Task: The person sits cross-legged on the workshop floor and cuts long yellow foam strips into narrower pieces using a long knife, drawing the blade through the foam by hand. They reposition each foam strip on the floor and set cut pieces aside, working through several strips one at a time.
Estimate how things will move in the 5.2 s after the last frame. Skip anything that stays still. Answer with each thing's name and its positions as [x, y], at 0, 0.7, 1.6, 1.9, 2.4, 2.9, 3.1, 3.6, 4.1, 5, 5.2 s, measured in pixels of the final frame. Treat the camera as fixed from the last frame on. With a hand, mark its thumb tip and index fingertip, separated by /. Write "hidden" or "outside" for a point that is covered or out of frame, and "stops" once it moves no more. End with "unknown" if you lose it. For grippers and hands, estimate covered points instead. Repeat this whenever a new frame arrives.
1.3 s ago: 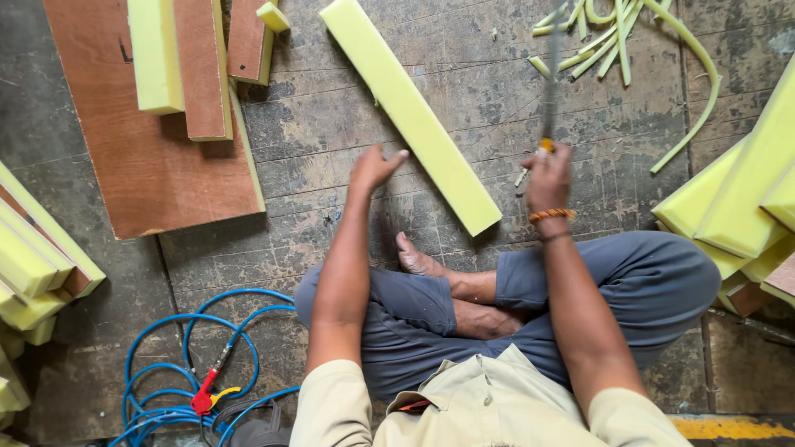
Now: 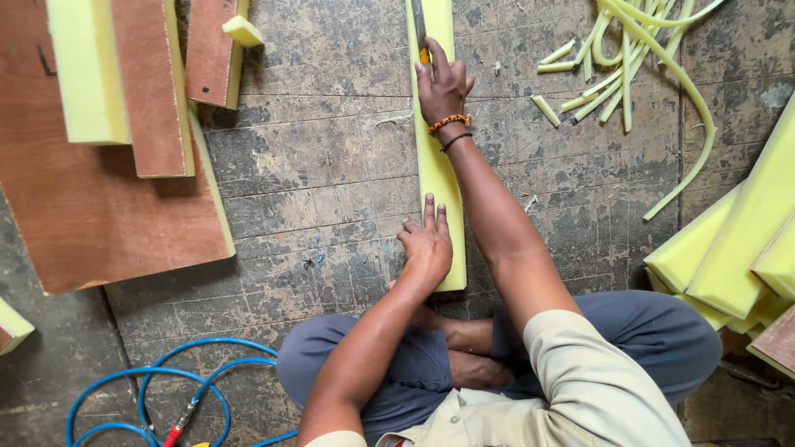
long knife with yellow handle: [420, 31] [426, 59] [429, 60] [428, 64] [426, 50] [426, 64] [432, 116] [427, 55] [430, 90] [430, 92] [427, 68]
long yellow foam block: [436, 143] [437, 141] [445, 134] [443, 132] [443, 99] [446, 90] [447, 93] [440, 79] [443, 77] [441, 67] [444, 69]
left hand: [434, 243]/[437, 204] [438, 243]/[439, 207] [446, 239]/[444, 207] [446, 235]/[445, 205] [454, 248]/[450, 221] [456, 247]/[452, 221] [460, 245]/[457, 223] [431, 216]/[428, 189] [435, 217]/[429, 192] [421, 202]/[423, 179] [426, 204]/[427, 186]
right hand: [418, 58]/[423, 29] [425, 91]/[430, 66] [430, 100]/[437, 74] [430, 102]/[436, 79] [428, 85]/[434, 58] [429, 97]/[433, 74] [436, 162]/[444, 138] [428, 91]/[434, 65] [433, 136]/[441, 111] [432, 137]/[441, 112] [428, 106]/[436, 79]

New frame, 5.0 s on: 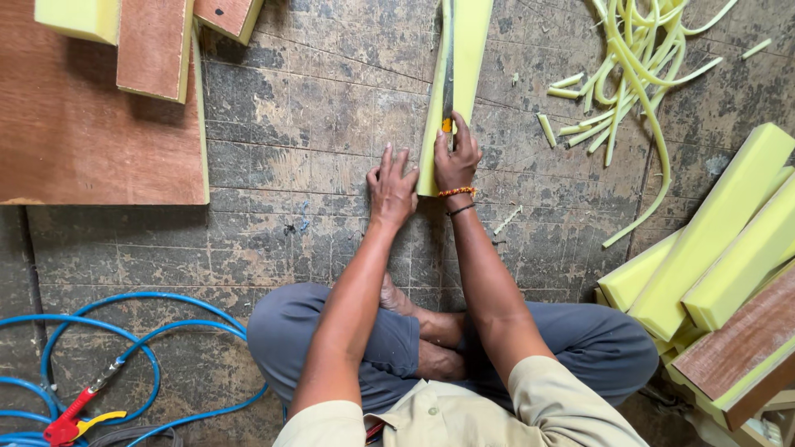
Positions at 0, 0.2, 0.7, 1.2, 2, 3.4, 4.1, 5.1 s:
long knife with yellow handle: [448, 84] [451, 61] [446, 100] [443, 127] [439, 149] [403, 233] [377, 157] [375, 160]
long yellow foam block: [460, 65] [461, 68] [460, 80] [459, 93] [457, 98] [454, 91] [480, 87] [477, 91]
thin yellow foam offcut: hidden hidden [432, 97] [432, 97] [431, 114] [414, 110] stops
left hand: [409, 191]/[417, 169] [414, 194]/[419, 177] [419, 195]/[422, 179] [420, 195]/[424, 179] [488, 173]/[488, 164] [445, 164]/[460, 122] [433, 175]/[425, 145] [437, 179]/[429, 150]
right hand: [440, 129]/[455, 107] [442, 97]/[456, 74] [441, 138]/[452, 118] [438, 169]/[449, 150] [432, 201]/[446, 184] [430, 320]/[433, 303] [415, 229]/[416, 214] [429, 217]/[431, 206]

